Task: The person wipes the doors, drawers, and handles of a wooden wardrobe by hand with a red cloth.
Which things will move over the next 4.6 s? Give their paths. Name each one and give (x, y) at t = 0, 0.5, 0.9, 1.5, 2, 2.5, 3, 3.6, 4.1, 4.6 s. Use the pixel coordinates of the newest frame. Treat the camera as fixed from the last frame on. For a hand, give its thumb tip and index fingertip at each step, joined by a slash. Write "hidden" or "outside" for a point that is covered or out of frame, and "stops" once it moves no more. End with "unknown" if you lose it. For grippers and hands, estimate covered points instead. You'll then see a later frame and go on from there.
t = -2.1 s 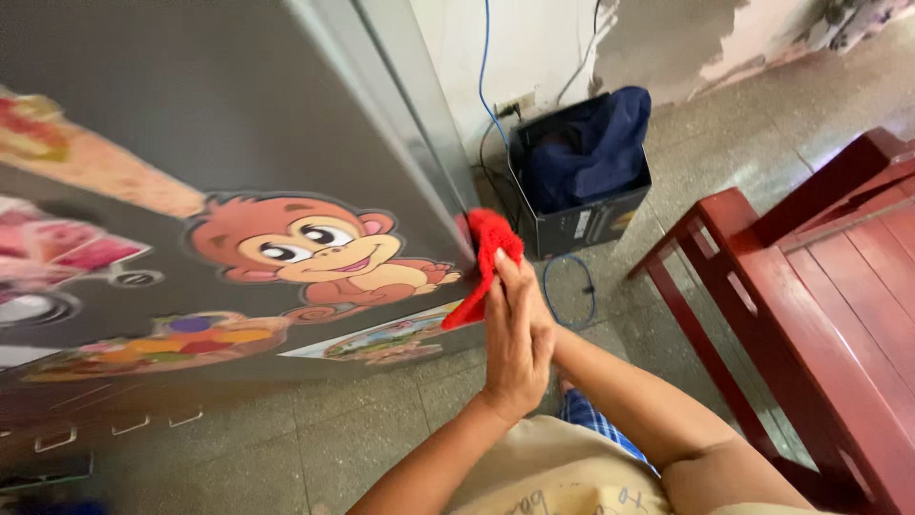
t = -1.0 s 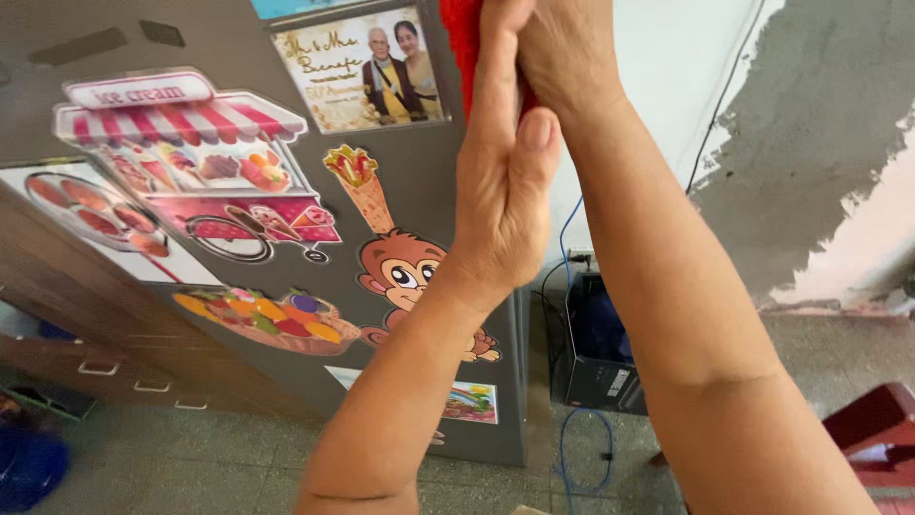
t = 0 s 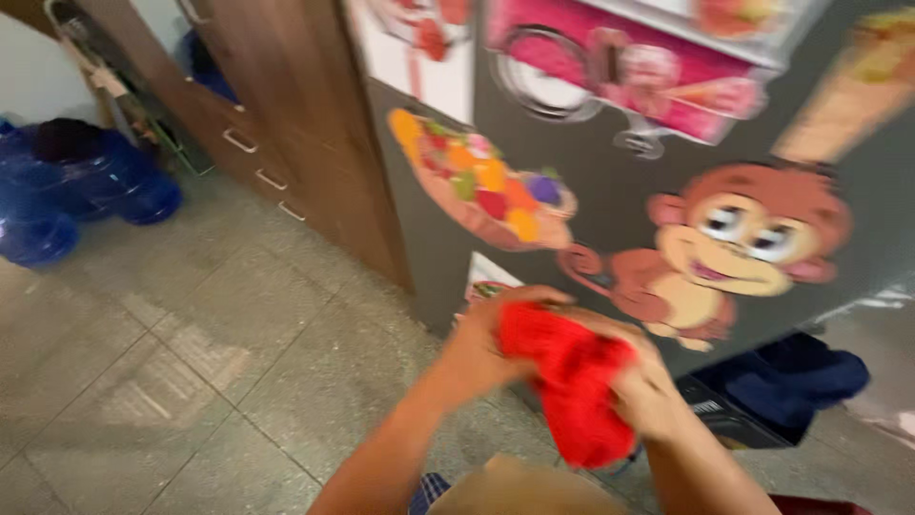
red cloth: (575, 375) (385, 246) (343, 183) outside outside outside outside outside outside outside
left hand: (550, 364)/(548, 294) (365, 244)/(344, 203) (289, 167)/(285, 151) outside (356, 9)/outside outside outside outside outside unknown
right hand: (582, 353)/(566, 323) (379, 198)/(381, 196) (370, 159)/(373, 149) (344, 25)/outside (351, 1)/outside outside outside outside outside outside

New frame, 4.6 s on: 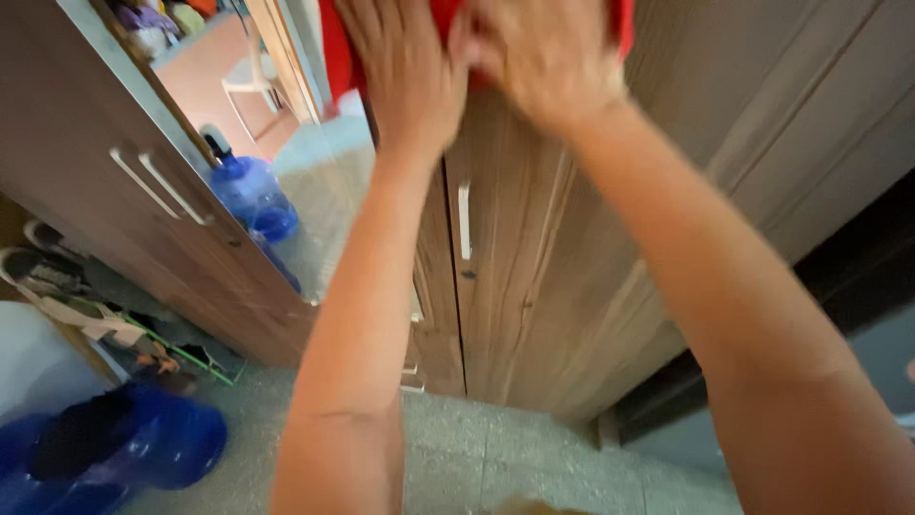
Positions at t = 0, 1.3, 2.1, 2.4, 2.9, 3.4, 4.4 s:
red cloth: (450, 21) (504, 174) (477, 245) (481, 226) (490, 266) (451, 239) (539, 232)
right hand: (481, 58)/(513, 33) (502, 225)/(491, 201) (478, 264)/(484, 239) (481, 247)/(493, 217) (493, 284)/(493, 259) (450, 287)/(437, 259) (545, 276)/(529, 246)

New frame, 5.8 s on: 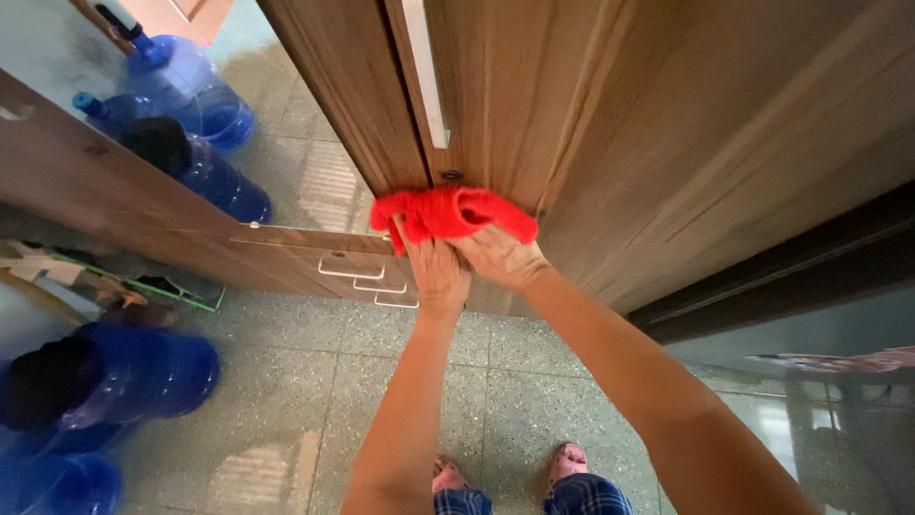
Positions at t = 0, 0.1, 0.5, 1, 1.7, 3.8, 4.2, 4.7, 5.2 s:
red cloth: (450, 212) (450, 206) (449, 218) (441, 233) (469, 285) (637, 226) (558, 291) (560, 245) (524, 249)
left hand: (463, 227)/(450, 193) (465, 225)/(449, 191) (469, 230)/(444, 199) (464, 239)/(436, 218) (476, 298)/(467, 285) (614, 259)/(623, 247) (543, 312)/(552, 299) (538, 271)/(537, 256) (515, 272)/(508, 254)
right hand: (459, 237)/(433, 213) (459, 237)/(431, 214) (452, 244)/(433, 221) (449, 248)/(443, 241) (468, 301)/(466, 296) (634, 228)/(674, 215) (553, 297)/(576, 287) (542, 254)/(573, 236) (514, 268)/(518, 253)

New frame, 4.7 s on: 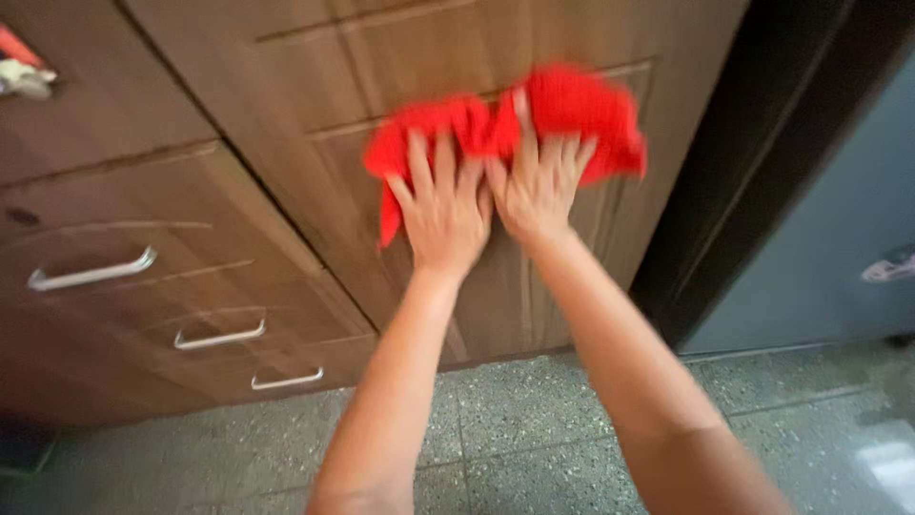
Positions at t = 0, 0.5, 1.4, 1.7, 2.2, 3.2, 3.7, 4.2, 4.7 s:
red cloth: (508, 126) (446, 150) (614, 119) (499, 265) (444, 200) (561, 314) (460, 344) (544, 333) (450, 336)
left hand: (485, 188)/(472, 156) (449, 211)/(425, 179) (563, 174)/(567, 132) (483, 287)/(481, 267) (448, 254)/(412, 229) (559, 343)/(576, 316) (457, 376)/(476, 347) (521, 368)/(536, 343) (448, 367)/(445, 338)
right hand: (484, 162)/(525, 104) (436, 190)/(427, 141) (586, 152)/(644, 116) (494, 271)/(531, 235) (442, 232)/(428, 206) (608, 318)/(592, 308) (501, 331)/(480, 320) (585, 328)/(572, 312) (481, 334)/(491, 326)

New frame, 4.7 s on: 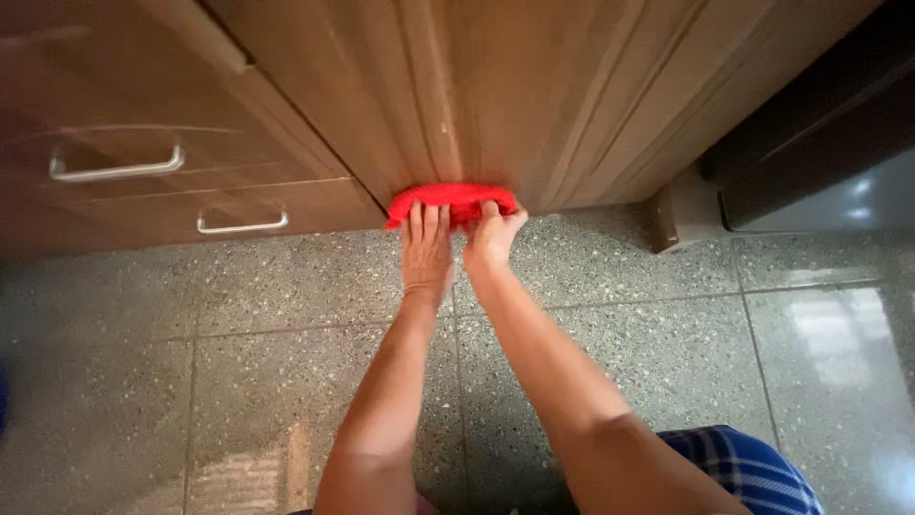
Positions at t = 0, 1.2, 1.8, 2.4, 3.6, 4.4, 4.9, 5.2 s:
red cloth: (452, 200) (404, 219) (317, 147) (309, 120) outside outside outside outside
left hand: (447, 237)/(446, 202) (388, 227)/(404, 207) (334, 153)/(286, 151) (344, 148)/(290, 134) outside unknown
right hand: (491, 200)/(503, 191) (395, 255)/(397, 228) (325, 200)/(322, 158) (343, 196)/(346, 125) (166, 107)/(161, 3) outside outside unknown

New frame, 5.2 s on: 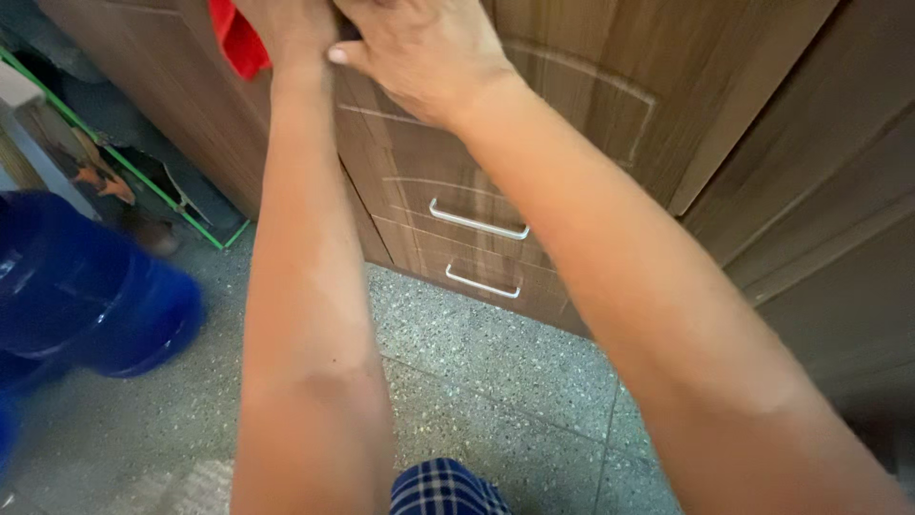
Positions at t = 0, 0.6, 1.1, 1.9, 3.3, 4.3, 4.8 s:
red cloth: (347, 7) outside (324, 51) (427, 20) outside (470, 56) (542, 70)

